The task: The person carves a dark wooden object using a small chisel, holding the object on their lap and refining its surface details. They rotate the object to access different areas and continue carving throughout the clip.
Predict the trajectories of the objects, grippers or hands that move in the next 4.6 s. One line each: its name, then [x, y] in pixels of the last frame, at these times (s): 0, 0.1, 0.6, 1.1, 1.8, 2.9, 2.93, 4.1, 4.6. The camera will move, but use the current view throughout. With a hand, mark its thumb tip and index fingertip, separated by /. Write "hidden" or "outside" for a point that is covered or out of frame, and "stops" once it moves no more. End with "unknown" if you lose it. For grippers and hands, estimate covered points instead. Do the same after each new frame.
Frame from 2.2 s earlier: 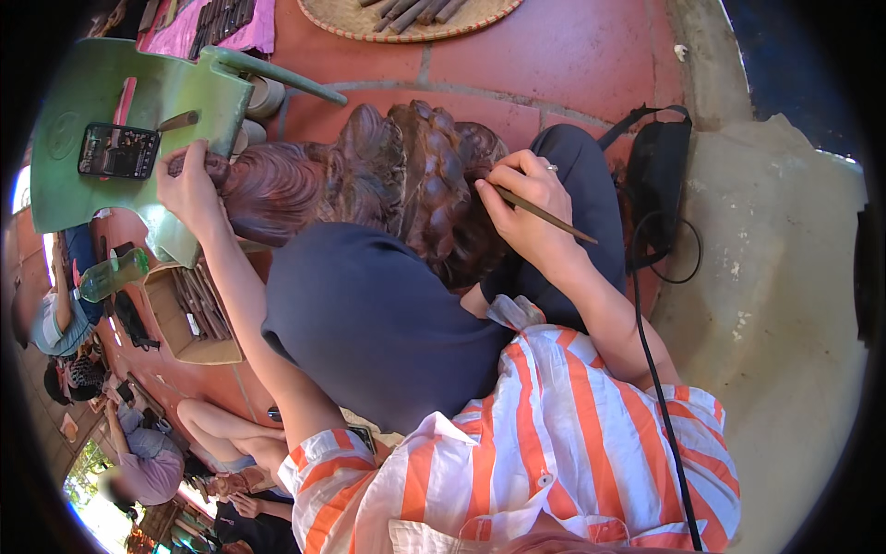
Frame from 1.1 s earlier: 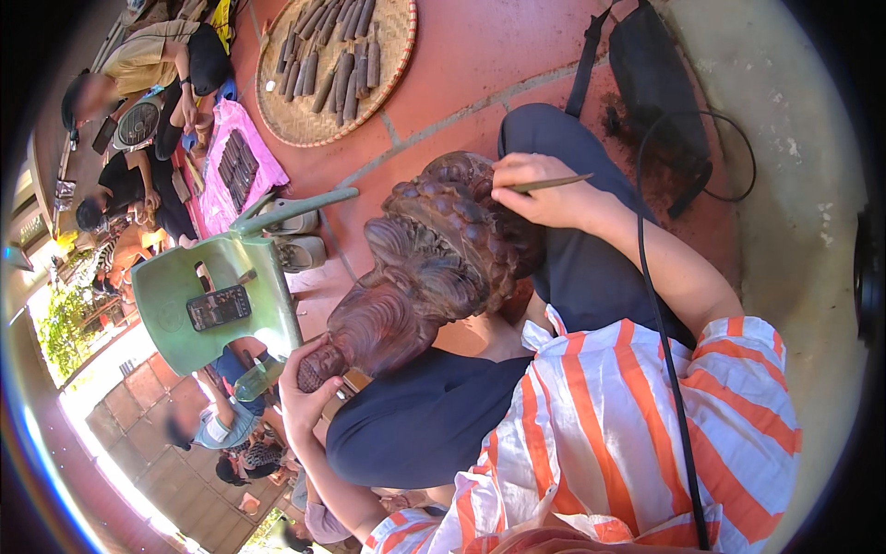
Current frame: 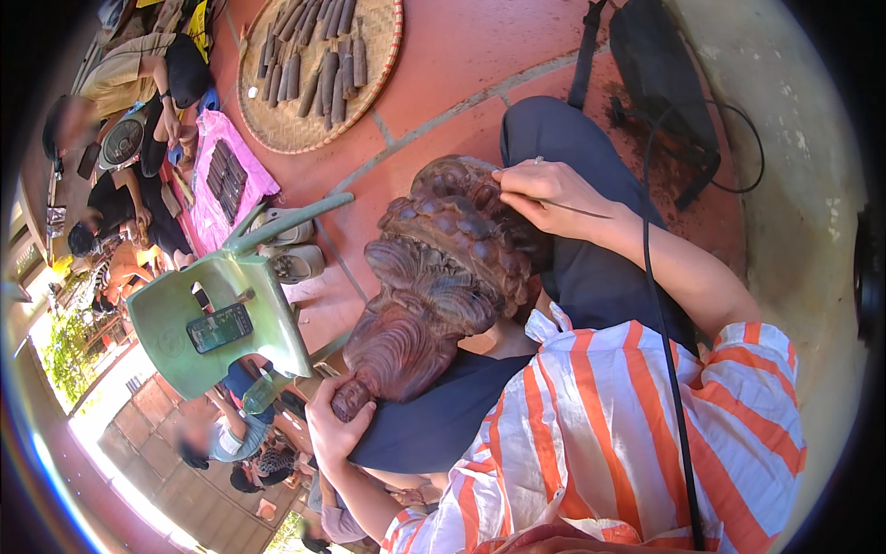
small metal chisel: [561, 206] [547, 206] [554, 192] [534, 199] [530, 199] [542, 188] [541, 190] [538, 201] [535, 199]
left hand: [370, 405]/[348, 378] [370, 405]/[349, 378] [369, 404]/[347, 378] [368, 404]/[347, 377] [366, 403]/[345, 376] [365, 405]/[345, 377] [365, 405]/[345, 377] [347, 391]/[329, 362] [348, 391]/[331, 362]

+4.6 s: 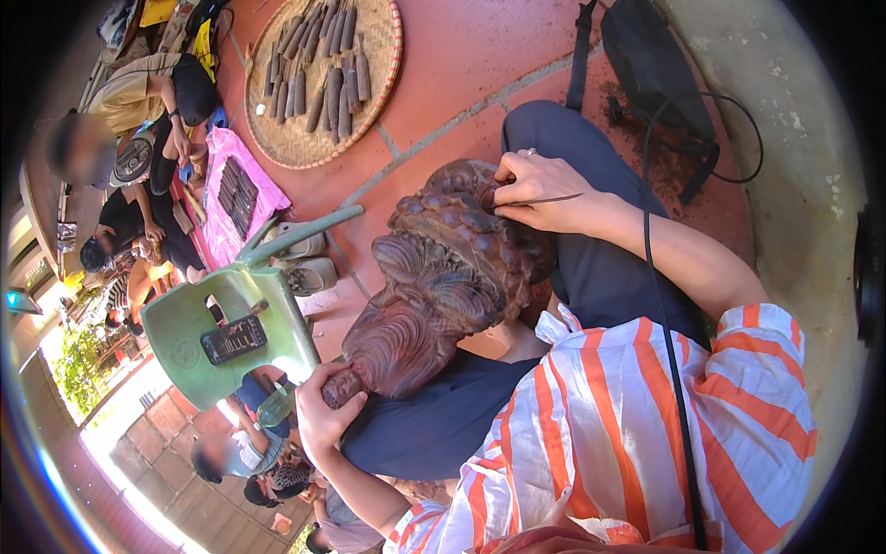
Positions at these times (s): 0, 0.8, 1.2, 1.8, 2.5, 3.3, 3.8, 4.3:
small metal chisel: [539, 201] [541, 191] [540, 195] [539, 174] [529, 190] [534, 196] [530, 181] [550, 156]
right hand: [505, 211]/[503, 201] [505, 204]/[507, 197] [504, 204]/[508, 198] [501, 198]/[503, 191] [497, 203]/[500, 198] [499, 209]/[504, 201] [496, 199]/[498, 192] [507, 181]/[510, 179]

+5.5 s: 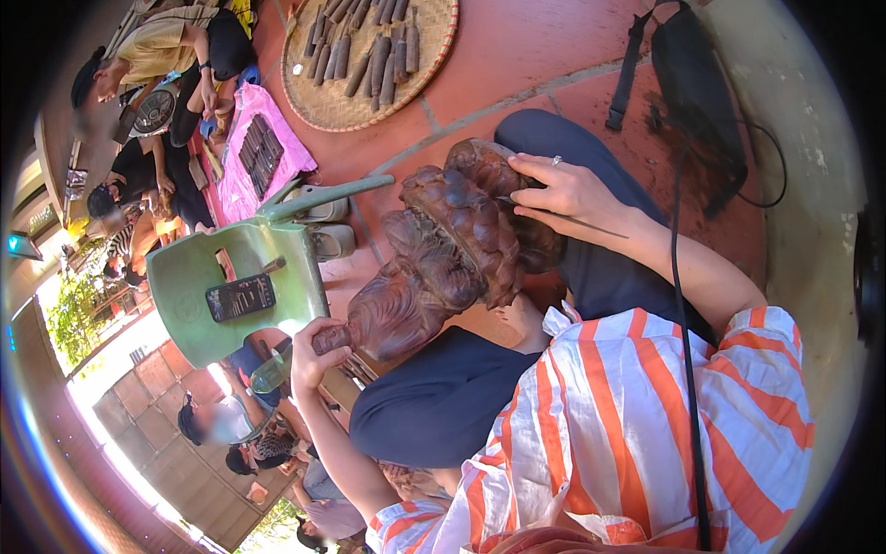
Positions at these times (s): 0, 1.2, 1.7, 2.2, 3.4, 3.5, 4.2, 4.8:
small metal chisel: [568, 219] [545, 221] [548, 217] [562, 179] [560, 168] [567, 163] [549, 205] [547, 193]
right hand: [524, 211]/[527, 199] [516, 205]/[521, 199] [514, 193]/[519, 189] [515, 185]/[520, 180] [517, 177]/[519, 170] [518, 175]/[519, 169] [518, 197]/[519, 190] [518, 193]/[520, 185]

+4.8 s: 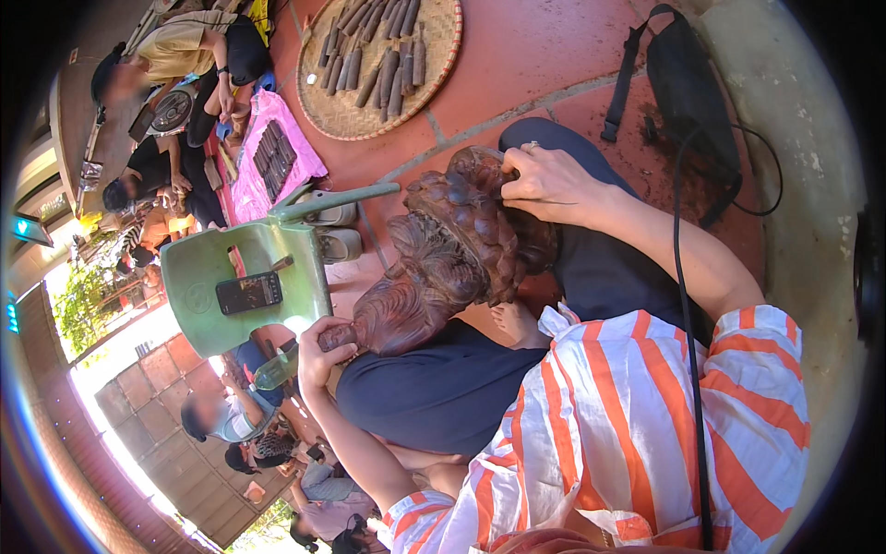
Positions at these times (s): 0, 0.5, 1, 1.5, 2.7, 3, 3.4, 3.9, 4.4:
small metal chisel: [540, 201] [544, 191] [555, 179] [587, 137] [578, 231] [561, 234] [562, 230] [557, 239] [556, 231]
left hand: [352, 349]/[346, 325] [353, 349]/[346, 325] [353, 350]/[347, 325] [344, 330]/[340, 317] [307, 281]/[297, 282] [303, 270]/[294, 272] [304, 268]/[296, 269] [300, 268]/[288, 274] [301, 266]/[289, 272]
right hand: [512, 201]/[514, 193] [515, 196]/[517, 189] [522, 195]/[523, 186] [529, 151]/[526, 151] [540, 266]/[536, 259] [531, 266]/[524, 260] [536, 266]/[532, 260] [526, 265]/[521, 261] [529, 263]/[524, 258]

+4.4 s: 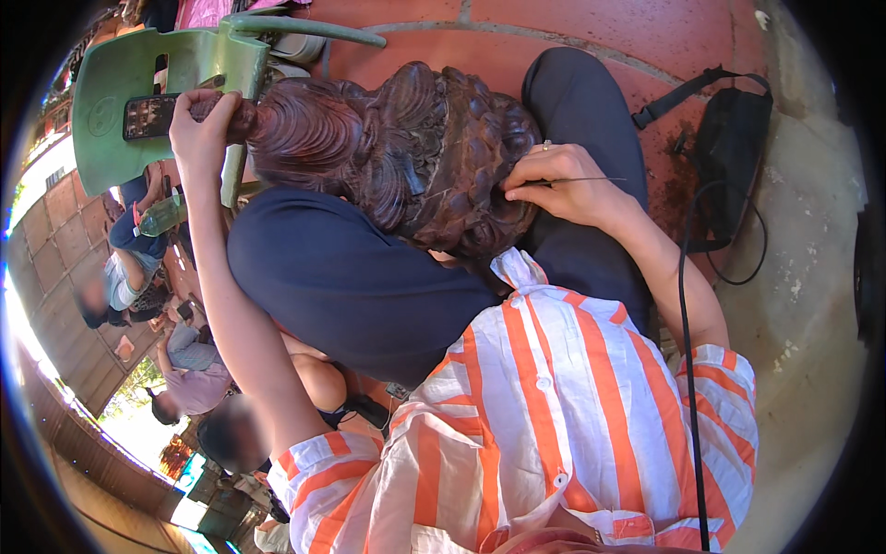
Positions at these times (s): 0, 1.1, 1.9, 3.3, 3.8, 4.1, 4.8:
dark carved wooden statue: [385, 150] [387, 149] [389, 148] [393, 136] stops
small metal chisel: [563, 180] [569, 183] [592, 212] [612, 204] [597, 205] [591, 209] [594, 187]
left hand: [234, 92]/[215, 97] [232, 91]/[215, 95] [236, 89]/[218, 94] [241, 63]/[228, 69] [238, 50]/[227, 54] stops
right hand: [517, 195]/[512, 187] [522, 200]/[520, 191] [534, 213]/[537, 206] [546, 206]/[552, 198] [527, 206]/[535, 194] [524, 213]/[532, 201] [524, 203]/[528, 191]

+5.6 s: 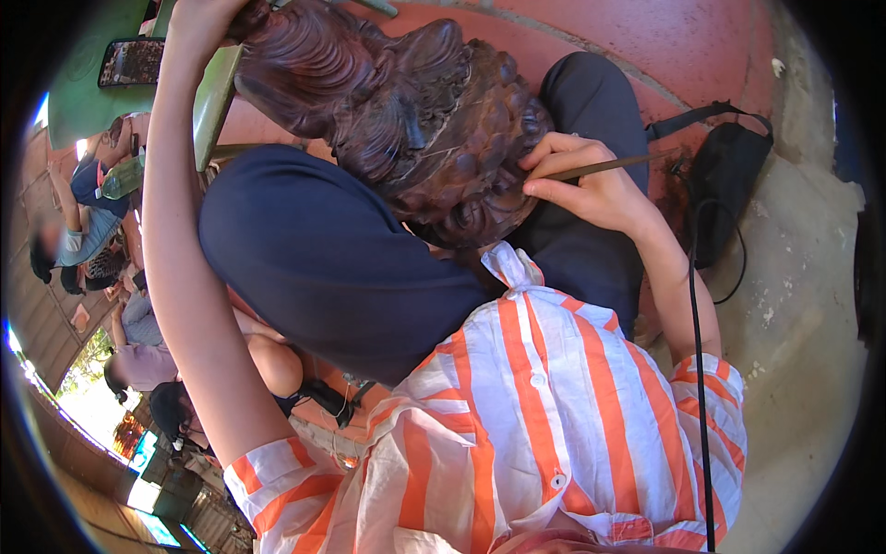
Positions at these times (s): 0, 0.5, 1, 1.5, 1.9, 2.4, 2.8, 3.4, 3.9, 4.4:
small metal chisel: [599, 166] [601, 195] [604, 175] [633, 194] [587, 212] [599, 216] [601, 220] [612, 209] [600, 202] [612, 195]
right hand: [532, 194]/[533, 184] [532, 204]/[532, 189] [535, 197]/[535, 187] [561, 171]/[560, 162] [526, 187]/[534, 181] [528, 184]/[535, 179] [530, 182]/[536, 179] [534, 181]/[539, 174] [532, 178]/[536, 173] [539, 183]/[542, 176]

